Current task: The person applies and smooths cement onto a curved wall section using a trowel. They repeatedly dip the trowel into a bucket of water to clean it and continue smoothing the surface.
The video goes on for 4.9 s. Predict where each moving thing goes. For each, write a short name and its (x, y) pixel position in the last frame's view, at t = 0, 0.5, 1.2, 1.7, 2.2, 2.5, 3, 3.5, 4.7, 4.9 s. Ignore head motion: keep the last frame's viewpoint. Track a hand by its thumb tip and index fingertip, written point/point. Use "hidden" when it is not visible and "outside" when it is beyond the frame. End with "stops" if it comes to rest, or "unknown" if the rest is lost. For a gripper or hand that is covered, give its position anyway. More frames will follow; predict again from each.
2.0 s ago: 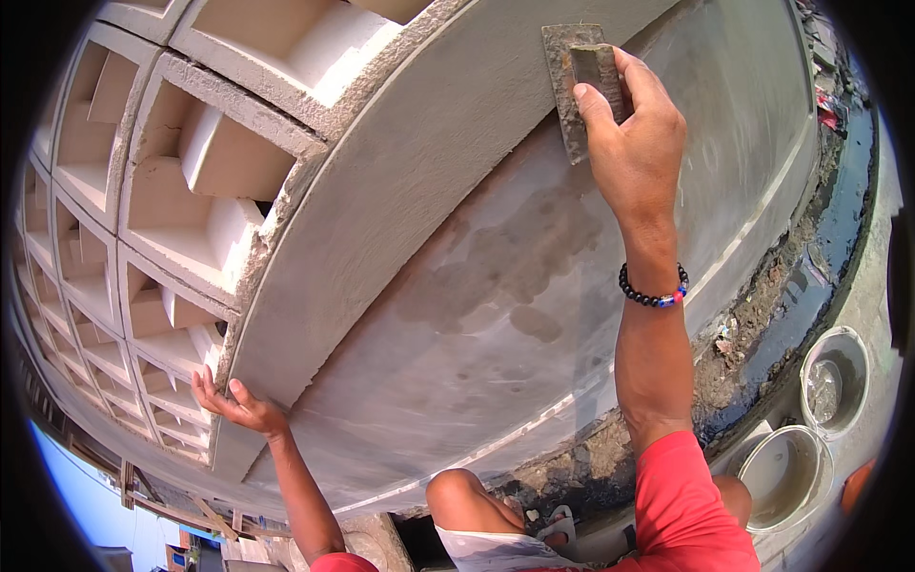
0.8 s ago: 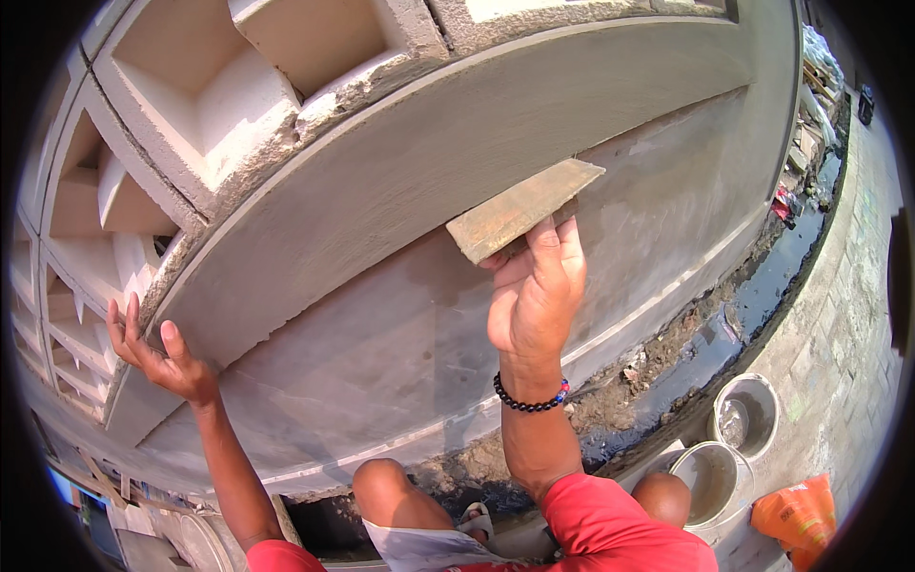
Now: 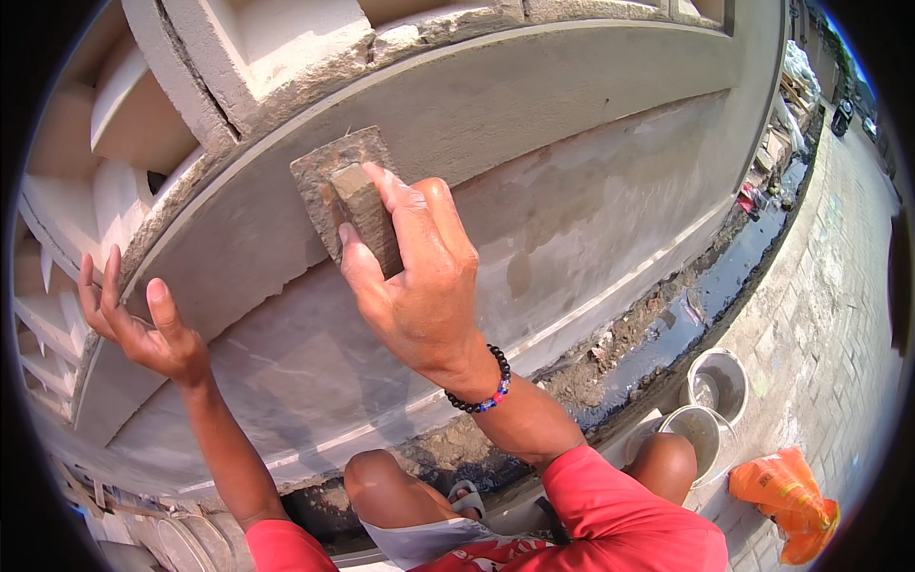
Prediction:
small rectangular trowel with wooden handle: (353, 203) (300, 230) (583, 148) (651, 155) (592, 131) (486, 131) (645, 130) (469, 203) (322, 257) (577, 208)
left hand: (146, 279)/(113, 243) (149, 275)/(117, 243) (149, 275)/(119, 244) (147, 279)/(116, 248) (142, 278)/(112, 247) (142, 274)/(115, 244) (142, 272)/(117, 244) (151, 278)/(122, 244) (136, 263)/(112, 231) (119, 257)/(92, 227)
right hand: (374, 234)/(390, 166) (315, 269)/(320, 205) (614, 150)/(596, 128) (652, 151)/(655, 145) (597, 134)/(611, 115) (490, 163)/(515, 126) (667, 139)/(655, 121) (488, 201)/(482, 178) (344, 284)/(357, 221) (591, 212)/(594, 188)

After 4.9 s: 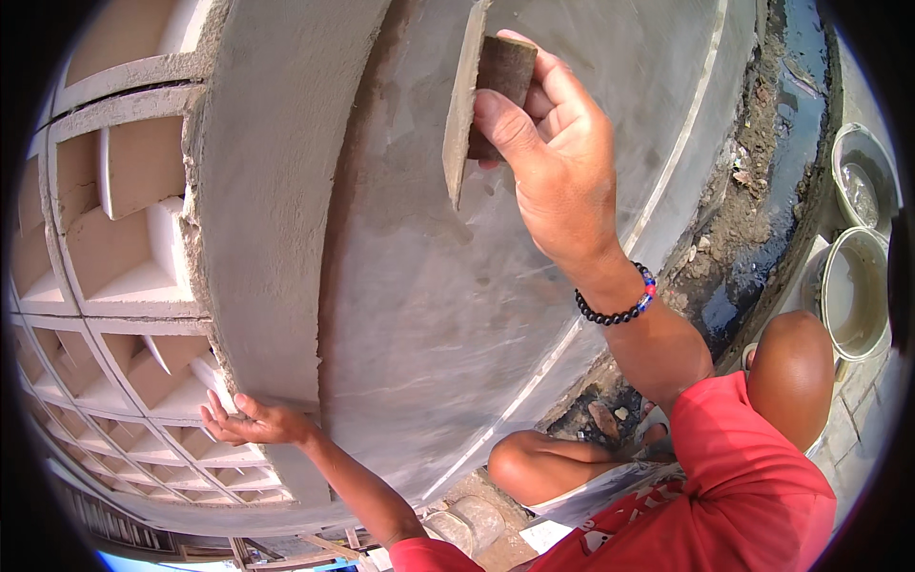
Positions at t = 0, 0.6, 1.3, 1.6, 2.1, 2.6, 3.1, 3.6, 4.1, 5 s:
small rectangular trowel with wooden handle: (476, 97) (351, 137) (375, 97) (336, 357) (377, 340) (370, 392) (379, 365) (530, 47) outside (342, 197)
left hand: (232, 397)/(209, 393) (228, 395)/(203, 390) (227, 403)/(203, 393) (227, 403)/(203, 394) (228, 410)/(206, 398) (234, 420)/(205, 409) (227, 417)/(202, 405) (231, 409)/(204, 399) (243, 400)/(218, 392) (248, 397)/(216, 389)
right hand: (480, 93)/(488, 49) (359, 142)/(365, 110) (387, 93)/(383, 74) (350, 365)/(344, 314) (387, 363)/(375, 285) (383, 402)/(355, 343) (394, 379)/(358, 315) (560, 49)/(552, 21) outside (384, 175)/(334, 126)

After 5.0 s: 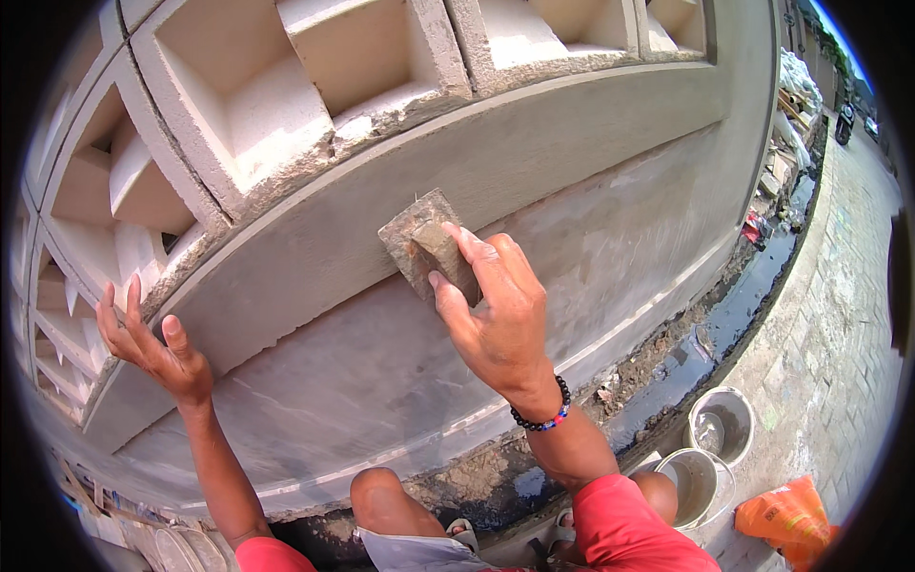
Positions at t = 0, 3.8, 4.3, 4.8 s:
small rectangular trowel with wooden handle: (430, 250) (700, 462) (704, 451) (722, 400)
right hand: (469, 264)/(479, 210) (706, 456)/(703, 453) (714, 443)/(708, 441) (734, 394)/(718, 383)

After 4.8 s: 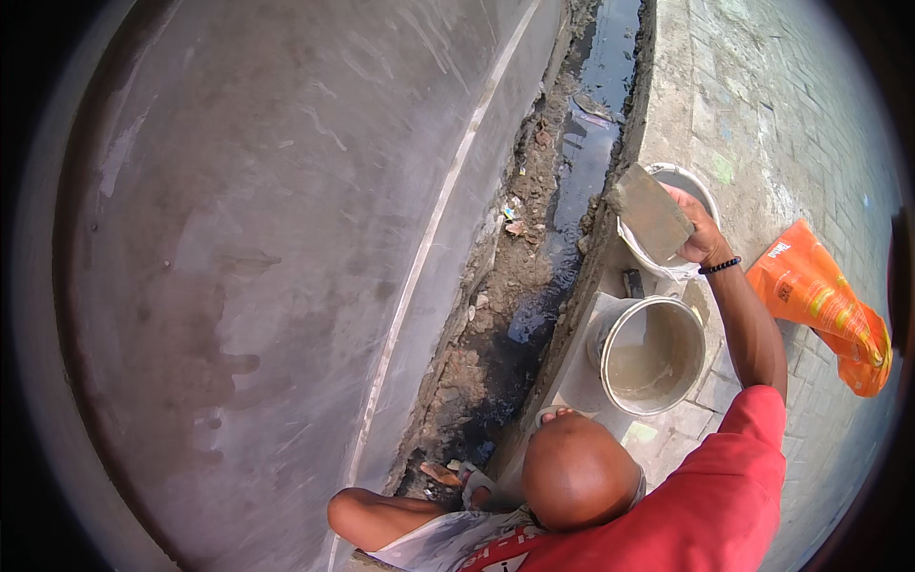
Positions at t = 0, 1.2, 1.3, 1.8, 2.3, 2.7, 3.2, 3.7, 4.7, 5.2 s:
small rectangular trowel with wooden handle: (650, 213) (206, 548) (200, 551) (183, 561) outside (206, 547) (171, 540) (201, 538) (178, 552) (170, 461)
right hand: (666, 201)/(633, 187) (223, 556)/(188, 514) (220, 564)/(186, 525) outside/(177, 534) outside/(199, 565) (224, 564)/(198, 522) (204, 541)/(175, 551) (221, 560)/(194, 515) (192, 566)/(171, 527) (182, 480)/(167, 429)

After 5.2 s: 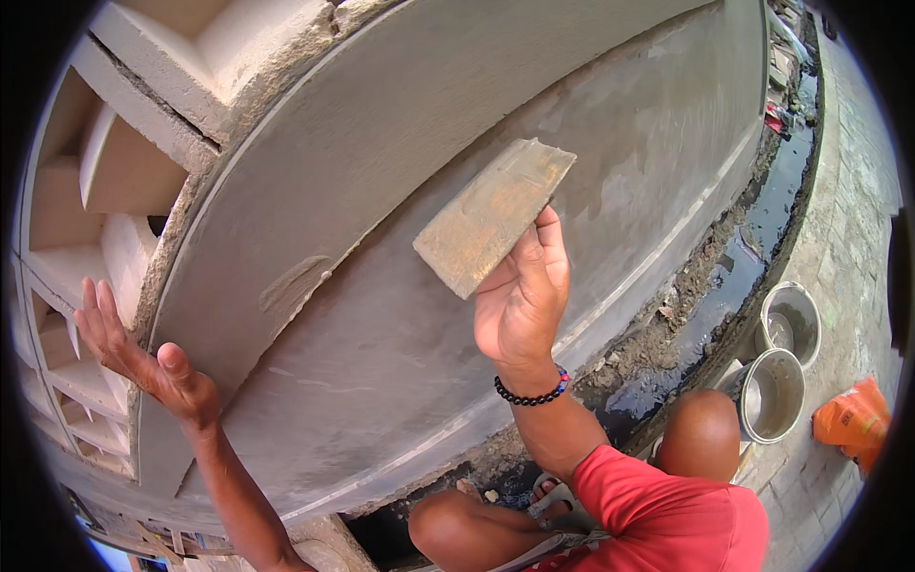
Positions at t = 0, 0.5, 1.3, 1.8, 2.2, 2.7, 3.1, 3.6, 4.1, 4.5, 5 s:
small rectangular trowel with wooden handle: (495, 216) (296, 390) (270, 370) (509, 232) (305, 300) (286, 336) (487, 227) (342, 290) (419, 233) (252, 395) (328, 303)
left hand: (167, 354)/(100, 279) (141, 376)/(80, 309) (156, 411)/(88, 316) (154, 402)/(89, 339) (156, 399)/(91, 335) (157, 398)/(92, 330) (145, 397)/(89, 334) (145, 389)/(88, 327) (145, 388)/(88, 325) (138, 389)/(86, 324) (137, 391)/(85, 325)
right hand: (527, 225)/(521, 195) (316, 395)/(307, 350) (305, 392)/(276, 358) (539, 229)/(525, 180) (350, 332)/(321, 286) (327, 371)/(301, 327) (534, 232)/(509, 197) (354, 304)/(366, 270) (439, 240)/(438, 208) (264, 415)/(275, 377) (343, 326)/(353, 283)

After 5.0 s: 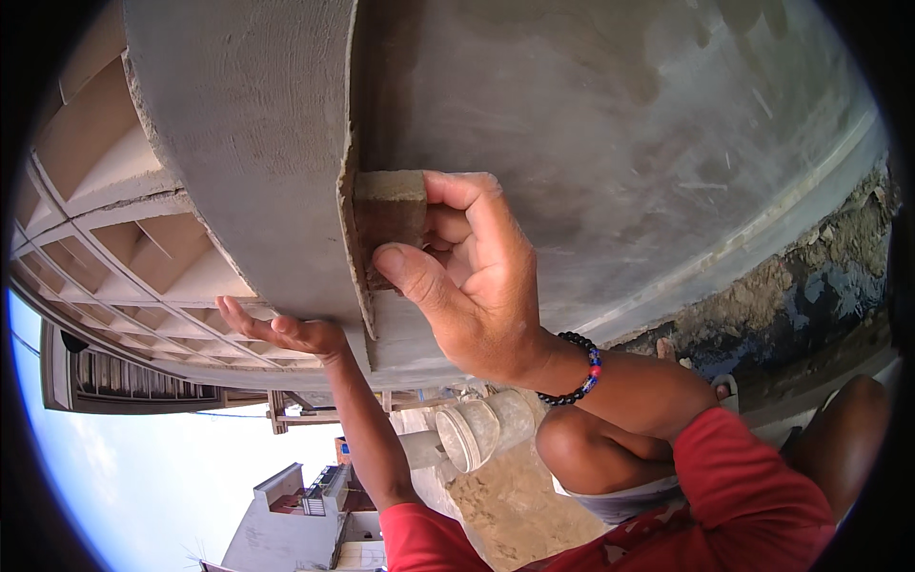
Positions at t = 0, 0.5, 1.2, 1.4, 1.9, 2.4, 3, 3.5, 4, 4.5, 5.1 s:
small rectangular trowel with wooden handle: (369, 229) (455, 238) (470, 178) outside (467, 235) (355, 210) (372, 294) outside (589, 25) (379, 291) (373, 158)
left hand: (271, 328)/(226, 296) (277, 324)/(228, 293) (282, 329)/(234, 296) (282, 330)/(234, 297) (286, 324)/(236, 293) (288, 325)/(237, 294) (291, 329)/(235, 295) (290, 340)/(231, 304) (289, 342)/(228, 305) (291, 405)/(240, 368) (492, 393)/(491, 363)
right hand: (389, 252)/(408, 185) (481, 279)/(508, 204) (503, 218)/(531, 113) outside (478, 256)/(499, 177) (433, 209)/(372, 186) (420, 301)/(372, 281) outside (582, 42)/outside (421, 294)/(364, 294) (399, 182)/(334, 117)

